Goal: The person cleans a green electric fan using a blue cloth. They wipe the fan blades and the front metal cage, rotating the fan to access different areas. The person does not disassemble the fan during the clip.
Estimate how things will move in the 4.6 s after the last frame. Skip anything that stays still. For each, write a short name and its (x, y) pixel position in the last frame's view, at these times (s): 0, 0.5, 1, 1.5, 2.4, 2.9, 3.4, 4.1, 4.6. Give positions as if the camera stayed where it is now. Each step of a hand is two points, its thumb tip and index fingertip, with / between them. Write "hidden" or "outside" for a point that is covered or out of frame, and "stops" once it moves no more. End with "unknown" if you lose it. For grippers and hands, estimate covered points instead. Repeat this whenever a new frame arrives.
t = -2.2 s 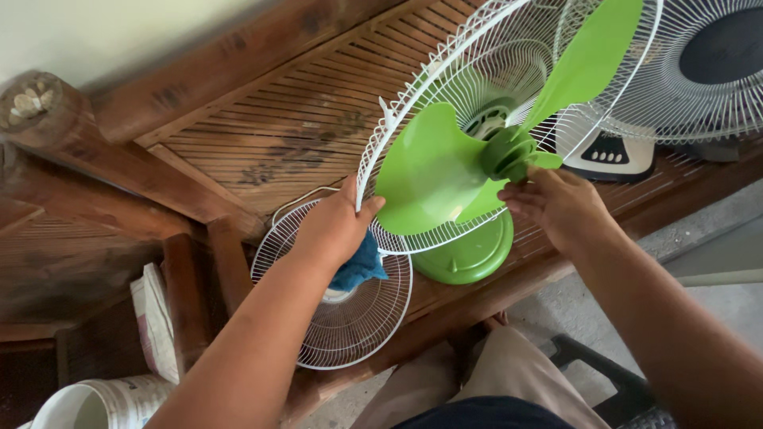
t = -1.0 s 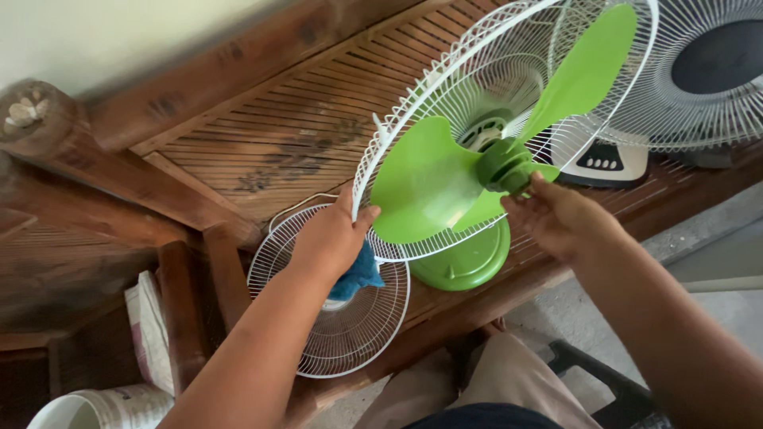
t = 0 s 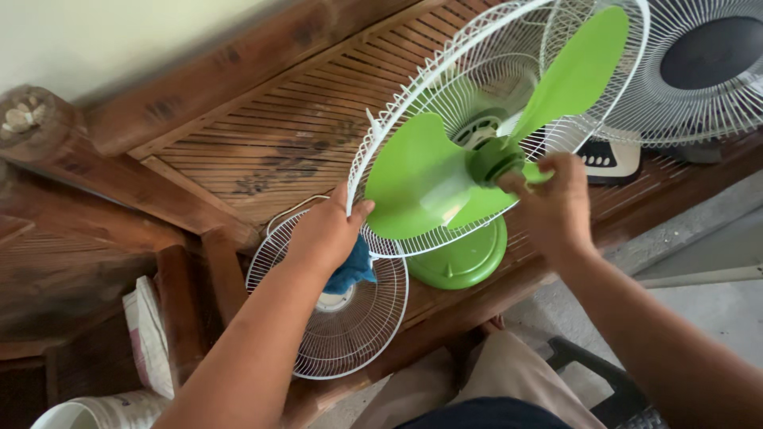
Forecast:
blue cloth: (352, 269) (352, 266) (348, 269) (346, 265) (360, 269) (354, 262) (349, 259) (398, 248) (397, 244)
green electric fan with three blades: (483, 155) (481, 157) (476, 154) (478, 156) (480, 153) (486, 155) (490, 152) stops
left hand: (368, 203)/(348, 188) (366, 202)/(343, 187) (364, 203)/(346, 189) (366, 195)/(347, 186) (375, 197)/(352, 179) (373, 193)/(357, 182) (369, 190)/(355, 172) (407, 178)/(393, 161) (405, 172)/(398, 166)
right hand: (509, 183)/(542, 172) (525, 170)/(522, 176) (490, 186)/(485, 177) (506, 191)/(532, 171) (516, 199)/(510, 178) (540, 169)/(517, 196) (495, 183)/(508, 193) (510, 166)/(509, 196) (501, 189)/(521, 196)

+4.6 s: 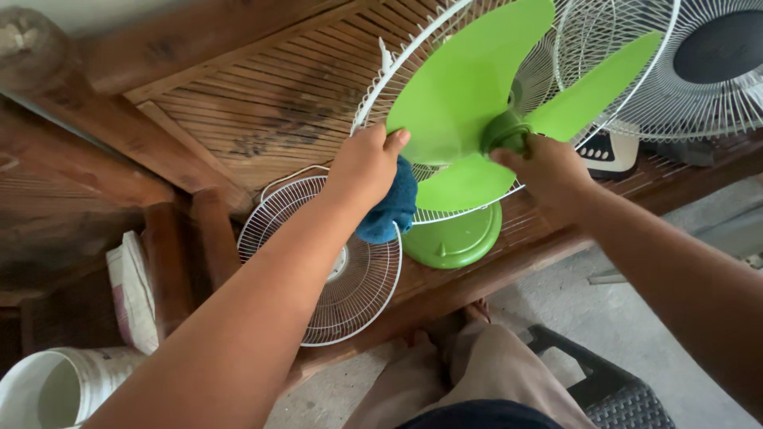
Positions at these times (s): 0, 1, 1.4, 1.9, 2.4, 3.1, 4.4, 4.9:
blue cloth: (391, 206) (392, 201) (390, 208) (385, 210) (389, 217) (448, 261) (445, 262) (452, 252)
white wire front fan grille: (336, 261) (336, 261) (336, 261) (336, 261) (336, 261) (336, 261) (326, 267) (321, 266)
green electric fan with three blades: (495, 126) (493, 120) (493, 123) (491, 127) (491, 125) (470, 148) stops
left hand: (405, 131)/(397, 127) (403, 126)/(396, 123) (403, 133)/(395, 131) (400, 138)/(391, 141) (408, 143)/(394, 154) (423, 187)/(423, 199) (372, 294)/(377, 293) (365, 298)/(368, 296)
right hand: (499, 159)/(518, 168) (495, 147)/(512, 166) (506, 134)/(503, 162) (497, 145)/(508, 170) (501, 155)/(524, 184) (533, 202)/(528, 209) (462, 256)/(445, 247) (463, 243)/(451, 237)

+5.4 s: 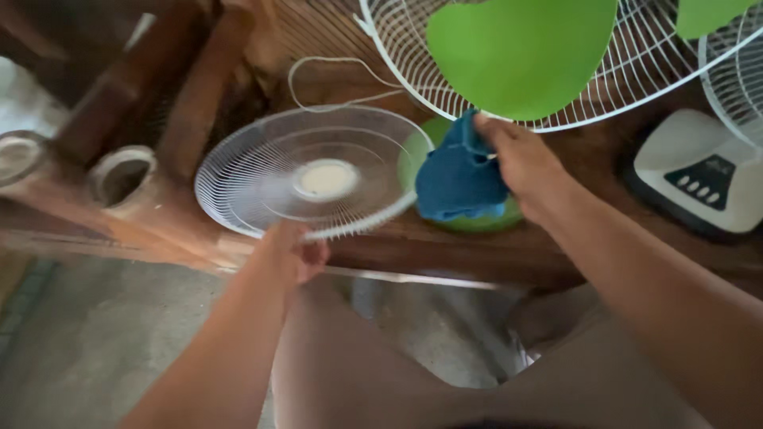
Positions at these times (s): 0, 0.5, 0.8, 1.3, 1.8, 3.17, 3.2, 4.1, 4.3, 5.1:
blue cloth: (459, 176) (461, 151) (523, 183) (614, 170) (559, 185) (548, 182) (548, 188) (527, 198) (555, 161) (523, 211)
white wire front fan grille: (322, 176) (291, 222) (282, 231) (510, 170) (576, 195) (615, 177) (615, 175) (623, 131) (623, 143) (624, 158)
left hand: (306, 227)/(309, 231) (131, 382)/(178, 359) outside/(11, 378) (332, 96)/(358, 115) (514, 119)/(473, 147) (544, 94)/(499, 107) (543, 94)/(498, 107) (493, 76)/(473, 94) (522, 74)/(483, 85) (488, 129)/(475, 143)
right hand: (483, 119)/(476, 127) (509, 78)/(499, 86) outside/(595, 24) outside (581, 95)/(569, 84) (549, 125)/(584, 99) (549, 126)/(583, 99) (523, 170)/(529, 139) (583, 92)/(601, 73) (532, 145)/(552, 116)

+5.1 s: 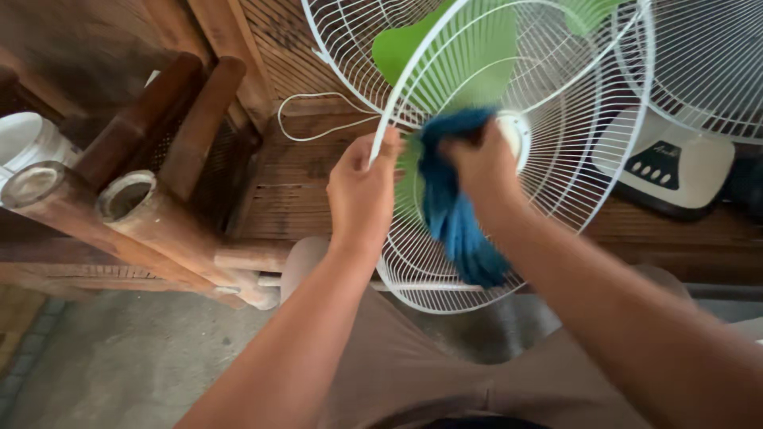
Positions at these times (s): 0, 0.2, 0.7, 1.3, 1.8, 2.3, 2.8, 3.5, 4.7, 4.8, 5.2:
blue cloth: (451, 197) (460, 137) (488, 208) (479, 219) (524, 207) (477, 192) (541, 152) (558, 154) (520, 191) (525, 194) (426, 137)
white wire front fan grille: (507, 145) (503, 161) (462, 122) (477, 132) (457, 131) (458, 136) (461, 135) (503, 118) (507, 98) (512, 96) (545, 91)
left hand: (393, 130)/(396, 144) (403, 126)/(398, 135) (315, 88)/(333, 102) (329, 101)/(352, 117) (309, 108)/(332, 120) (315, 114)/(336, 127) (317, 120)/(340, 130) (339, 95)/(366, 118) (348, 92)/(372, 105) (356, 89)/(379, 100) (396, 61)/(406, 78)
right hand: (446, 144)/(459, 121) (489, 48)/(487, 31) (511, 174)/(509, 153) (475, 169)/(477, 143) (545, 144)/(536, 159) (544, 190)/(526, 157) (611, 89)/(580, 105) (476, 121)/(499, 86) (423, 174)/(437, 145) (422, 169)/(440, 138) (435, 145)/(438, 106)

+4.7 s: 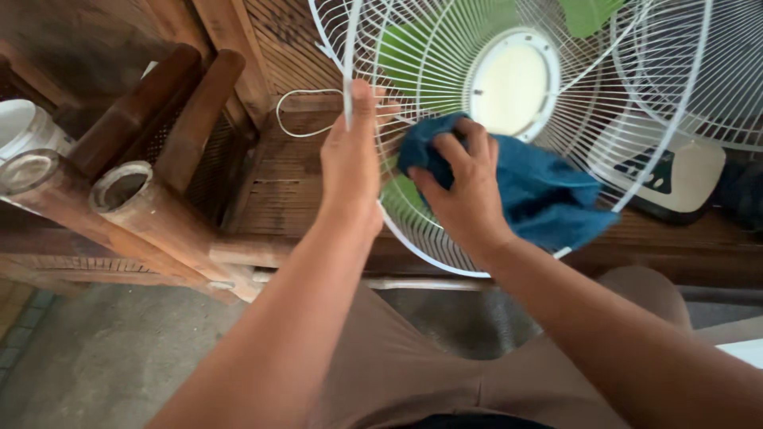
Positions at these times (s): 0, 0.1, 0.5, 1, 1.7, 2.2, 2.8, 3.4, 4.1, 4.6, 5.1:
blue cloth: (525, 188) (529, 191) (431, 131) (465, 199) (448, 159) (454, 155) (475, 195) (544, 228) (496, 242) (405, 255) (379, 239)
white wire front fan grille: (515, 93) (520, 91) (555, 86) (554, 112) (508, 123) (507, 143) (528, 135) (542, 149) (493, 191) (380, 192) (319, 181)
left hand: (354, 81)/(377, 97) (362, 79)/(384, 92) (404, 50)/(413, 70) (410, 55)/(417, 104) (437, 54)/(416, 58) (486, 73)/(450, 64) (389, 103)/(401, 124) (357, 151)/(397, 172) (313, 210)/(362, 236) (181, 261)/(247, 248) (107, 287)/(183, 265)
right hand: (427, 168)/(442, 139) (426, 164)/(445, 132) (440, 140)/(445, 99) (439, 116)/(450, 76) (451, 106)/(463, 89) (478, 102)/(485, 89) (449, 127)/(467, 110) (415, 221)/(407, 185) (385, 254)/(365, 229) (300, 308)/(275, 286) (269, 284)/(256, 260)

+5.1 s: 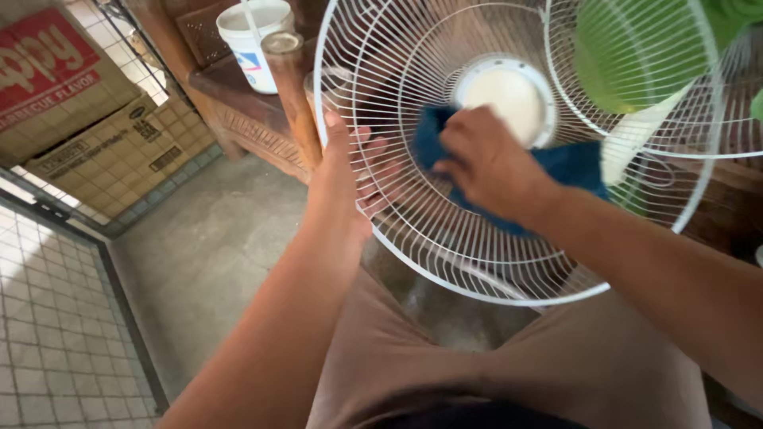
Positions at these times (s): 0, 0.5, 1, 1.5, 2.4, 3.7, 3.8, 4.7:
blue cloth: (536, 176) (545, 164) (575, 217) (606, 219) (628, 193) (610, 215) (607, 201) (562, 116)
white wire front fan grille: (508, 110) (501, 106) (552, 154) (588, 155) (668, 109) (635, 111) (616, 105) (668, 112)
left hand: (330, 119)/(367, 135) (343, 122)/(369, 134) (395, 132)/(420, 150) (430, 129)/(459, 149) (494, 51)/(511, 84) (460, 69)/(483, 98) (451, 67)/(472, 98) (502, 46)/(516, 73)
right hand: (430, 173)/(435, 147) (442, 149)/(448, 126) (488, 173)/(502, 155) (504, 175)/(517, 156) (504, 135)/(520, 108) (514, 219)/(502, 195) (562, 209)/(540, 183) (510, 108)/(541, 67)

